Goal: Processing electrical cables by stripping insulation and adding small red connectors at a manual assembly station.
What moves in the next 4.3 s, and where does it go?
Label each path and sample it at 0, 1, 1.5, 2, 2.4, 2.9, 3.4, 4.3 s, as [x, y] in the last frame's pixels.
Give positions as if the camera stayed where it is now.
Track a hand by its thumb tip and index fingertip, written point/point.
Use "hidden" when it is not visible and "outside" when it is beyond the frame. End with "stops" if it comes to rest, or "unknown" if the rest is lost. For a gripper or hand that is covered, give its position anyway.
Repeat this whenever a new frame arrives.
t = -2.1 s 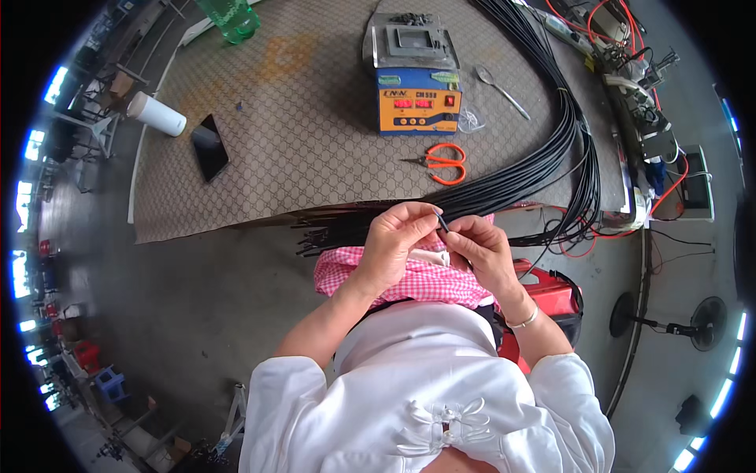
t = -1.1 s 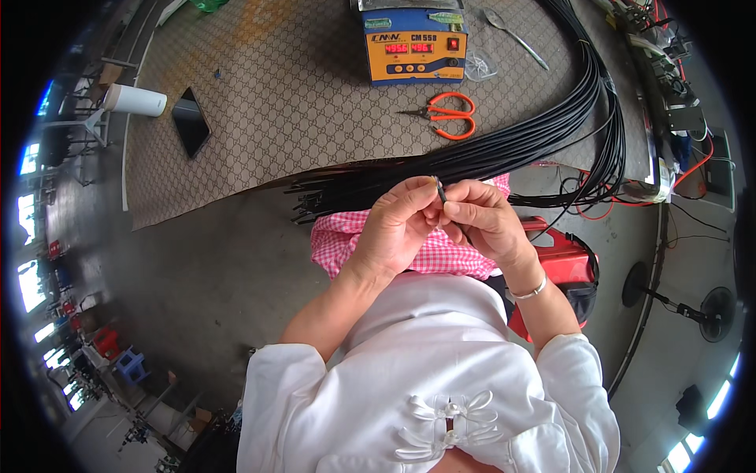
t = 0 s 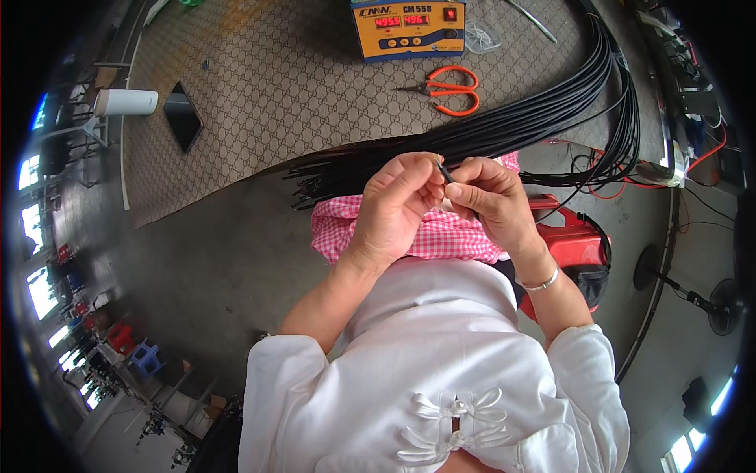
black cable: [446, 176] [443, 181] [457, 181] [485, 164] [475, 131] [473, 111] [468, 110] [502, 50]
left hand: [421, 160]/[433, 164] [410, 154]/[429, 170] [429, 159]/[447, 172] [445, 133]/[471, 151] [440, 103]/[462, 114] [430, 82]/[454, 92] [427, 83]/[450, 89] [413, 115]/[421, 117]
right hand: [456, 185]/[456, 185] [454, 186]/[450, 194] [474, 176]/[463, 195] [505, 158]/[485, 177] [492, 134]/[483, 144] [483, 123]/[483, 121] [477, 120]/[478, 116] [514, 45]/[511, 47]

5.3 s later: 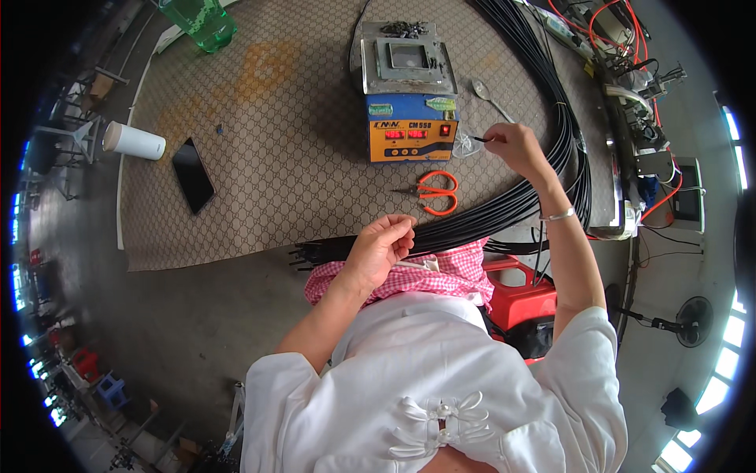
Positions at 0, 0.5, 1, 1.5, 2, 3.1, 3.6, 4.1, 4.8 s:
black cable: [481, 140] [461, 82] [436, 64] [431, 68] [431, 69] [436, 66] [439, 63] [440, 68] [440, 61]
right hand: [493, 143]/[491, 140] [477, 82]/[473, 78] [449, 54]/[445, 57] [442, 60]/[436, 60] [442, 60]/[436, 60] [446, 57]/[444, 58] stops

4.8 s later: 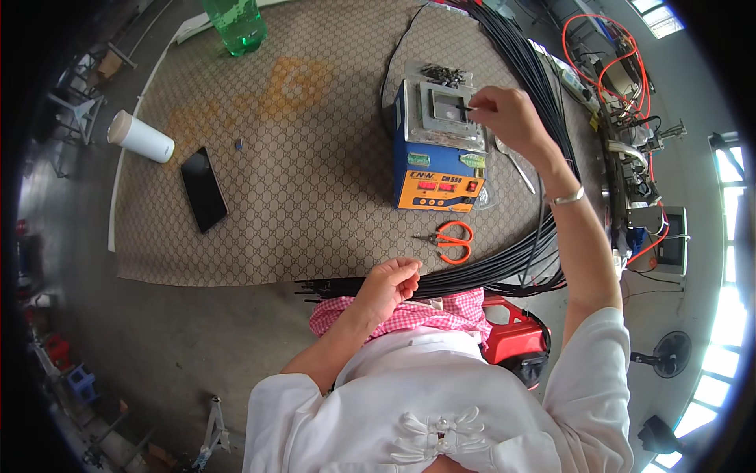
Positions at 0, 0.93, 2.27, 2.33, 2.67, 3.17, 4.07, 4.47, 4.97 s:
black cable: [469, 109] [505, 261] [465, 117] [463, 116] [457, 116] [459, 116] [484, 229] [478, 242] [483, 255]
left hand: [413, 262]/[419, 265] [477, 194]/[492, 199] [413, 229]/[420, 228] [412, 231]/[419, 230] [408, 233]/[415, 232] [406, 235]/[413, 234] [430, 193]/[441, 185] [431, 191]/[441, 185] [421, 187]/[437, 188]
right hand: [477, 109]/[477, 107] [503, 207]/[494, 202] [479, 108]/[475, 109] [476, 106]/[472, 106] [470, 107]/[467, 106] [471, 107]/[469, 108] [470, 188]/[468, 180] [462, 201]/[461, 196] [468, 199]/[459, 194]

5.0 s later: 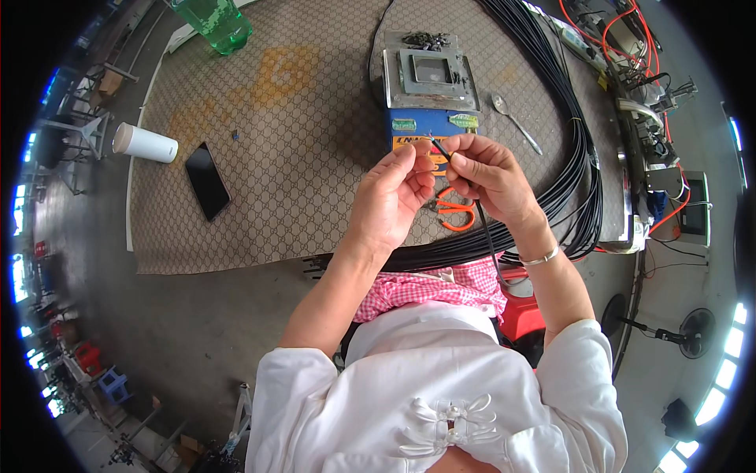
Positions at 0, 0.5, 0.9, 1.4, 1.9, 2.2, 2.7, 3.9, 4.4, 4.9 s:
black cable: [481, 213] [482, 215] [503, 143] [502, 140] [507, 140] [500, 135] [456, 223] [411, 269] stops
orange-handled scissors: [449, 208] [449, 208] [449, 208] [449, 208] [449, 208] [449, 208] [449, 208] [461, 225] [459, 245] [457, 245]
left hand: [405, 146]/[424, 146] [404, 141]/[424, 146] [412, 165]/[424, 165] [409, 178]/[420, 178] [413, 180]/[421, 179] [415, 179]/[423, 177] [437, 163]/[443, 152] [397, 219]/[411, 206] [401, 219]/[408, 205] [403, 222]/[408, 206]
right hand: [458, 154]/[448, 149] [457, 151]/[446, 148] [462, 82]/[460, 80] [455, 81]/[455, 80] [458, 79]/[457, 78] [457, 81]/[455, 80] [447, 173]/[443, 164] [457, 227]/[447, 203] [442, 250]/[437, 240] [437, 248]/[435, 243]

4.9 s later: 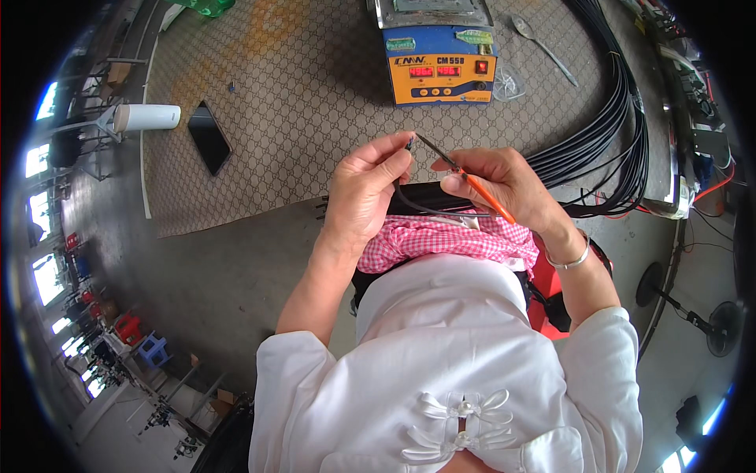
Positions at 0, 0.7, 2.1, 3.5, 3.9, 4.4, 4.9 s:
black cable: [410, 205] [411, 205] [414, 210] [410, 220] [410, 220] [422, 210] [512, 208]
orange-handled scissors: [470, 180] [470, 181] [465, 147] [477, 163] [478, 163] [453, 139] [462, 135]
left hand: [404, 152]/[411, 135] [406, 156]/[413, 138] [397, 153]/[415, 140] [410, 154]/[425, 147] [410, 153]/[426, 148] [414, 149]/[426, 142] [473, 178]/[477, 168]
right hand: [443, 182]/[446, 178] [443, 184]/[448, 177] [462, 152]/[464, 133] [455, 170]/[450, 172] [450, 169]/[450, 175] [461, 146]/[454, 130] [523, 234]/[530, 231]

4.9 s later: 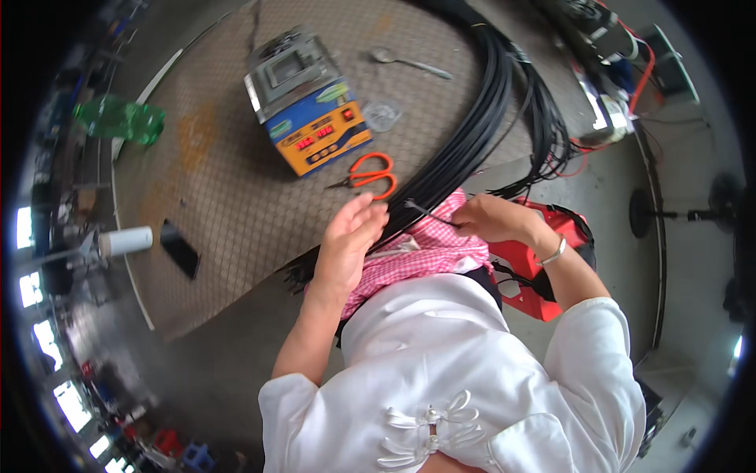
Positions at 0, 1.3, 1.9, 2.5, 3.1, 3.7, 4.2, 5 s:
black cable: hidden hidden [411, 231] [371, 228] [376, 214] stops
left hand: [373, 211]/[376, 201] [373, 265]/[371, 256] [347, 265]/[349, 261] [359, 216]/[359, 219] [356, 213]/[359, 202] [356, 213]/[360, 206] [353, 213]/[359, 205] [353, 212]/[354, 204]
right hand: [457, 235]/[464, 230] [485, 199]/[493, 200] [434, 224]/[431, 218] [384, 225]/[384, 231] [393, 211]/[392, 221] [395, 210]/[396, 215] [389, 215]/[384, 220] [391, 214]/[393, 216]

